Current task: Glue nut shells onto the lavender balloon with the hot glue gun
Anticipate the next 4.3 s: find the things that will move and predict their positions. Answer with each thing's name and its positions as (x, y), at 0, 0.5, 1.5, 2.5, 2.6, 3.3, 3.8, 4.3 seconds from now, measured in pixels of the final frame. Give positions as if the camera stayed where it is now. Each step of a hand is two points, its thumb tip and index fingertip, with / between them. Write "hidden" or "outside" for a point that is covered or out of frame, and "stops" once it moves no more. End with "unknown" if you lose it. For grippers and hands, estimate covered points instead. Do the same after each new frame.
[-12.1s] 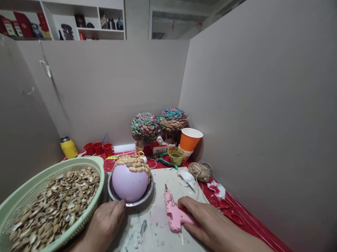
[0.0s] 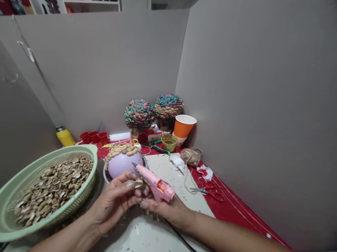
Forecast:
pink hot glue gun: (155, 183) (156, 185) (161, 202) (177, 173) (192, 166) (186, 160) (181, 164) (172, 179)
nut shell half: (138, 183) (138, 186) (138, 191) (156, 178) (165, 169) (164, 163) (158, 171) (151, 194)
nut shell scraps: hidden (141, 210) (139, 212) outside outside (80, 205) hidden hidden
left hand: (135, 185)/(135, 179) (136, 185)/(133, 183) (143, 197)/(140, 198) (153, 222)/(151, 222) outside/(156, 248) (75, 207)/(79, 208) (68, 184)/(73, 173) (153, 200)/(151, 193)
right hand: (143, 202)/(140, 189) (141, 204)/(140, 198) (143, 212)/(143, 209) (158, 182)/(159, 180) (165, 171)/(166, 171) (164, 164)/(167, 165) (161, 172)/(162, 174) (155, 191)/(154, 198)

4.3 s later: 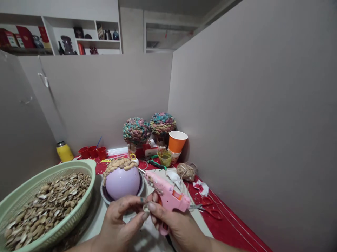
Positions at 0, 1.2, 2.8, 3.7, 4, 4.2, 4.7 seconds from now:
pink hot glue gun: (166, 192) (160, 193) hidden (155, 228) (155, 230) stops
nut shell half: (146, 207) (144, 203) (123, 199) (125, 201) stops
left hand: (148, 213)/(147, 206) (144, 206)/(143, 200) (123, 197)/(123, 196) (124, 201)/(122, 198) stops

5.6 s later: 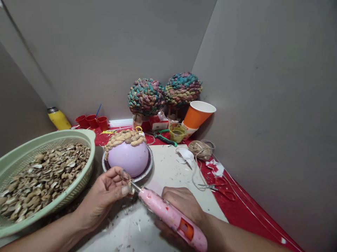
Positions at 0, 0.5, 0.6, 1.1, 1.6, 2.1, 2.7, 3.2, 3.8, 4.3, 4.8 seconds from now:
nut shell half: (131, 187) (131, 186) (131, 186) (131, 184) (129, 182) (128, 180) (128, 179) (127, 178) (129, 179) (132, 183) (131, 183)
left hand: (130, 188)/(126, 180) (129, 188)/(126, 180) (129, 187)/(126, 180) (129, 187)/(124, 177) (127, 184)/(123, 174) (127, 182)/(123, 172) (127, 181)/(122, 171) (126, 180)/(121, 169) (127, 181)/(121, 171) (130, 186)/(123, 176) (130, 185)/(123, 174)
right hand: (154, 217)/(166, 220) (156, 211)/(164, 218) (156, 211)/(164, 218) (157, 211)/(163, 217) (157, 213)/(160, 215) (156, 212)/(165, 219) (156, 213)/(162, 218) (156, 215)/(154, 211) (154, 220)/(164, 221) stops

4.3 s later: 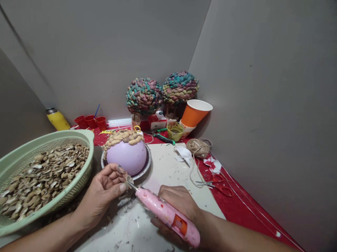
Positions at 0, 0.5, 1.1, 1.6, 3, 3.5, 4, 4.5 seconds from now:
pink hot glue gun: (163, 212) (163, 212) (163, 213) (162, 213) (140, 210) (135, 206) stops
nut shell half: (129, 181) (128, 181) (128, 179) (126, 177) (91, 179) (102, 152) hidden hidden
left hand: (128, 184)/(121, 175) (127, 183)/(121, 173) (127, 182)/(119, 172) (125, 180)/(118, 171) (88, 187)/(77, 174) (98, 161)/(103, 160) (118, 149)/(125, 150) (121, 148)/(129, 144)
right hand: (149, 216)/(161, 217) (149, 216)/(160, 216) (150, 216)/(162, 216) (150, 215)/(162, 216) (152, 225)/(149, 210) (139, 146)/(133, 144) (128, 136)/(121, 134) (129, 136)/(121, 133)

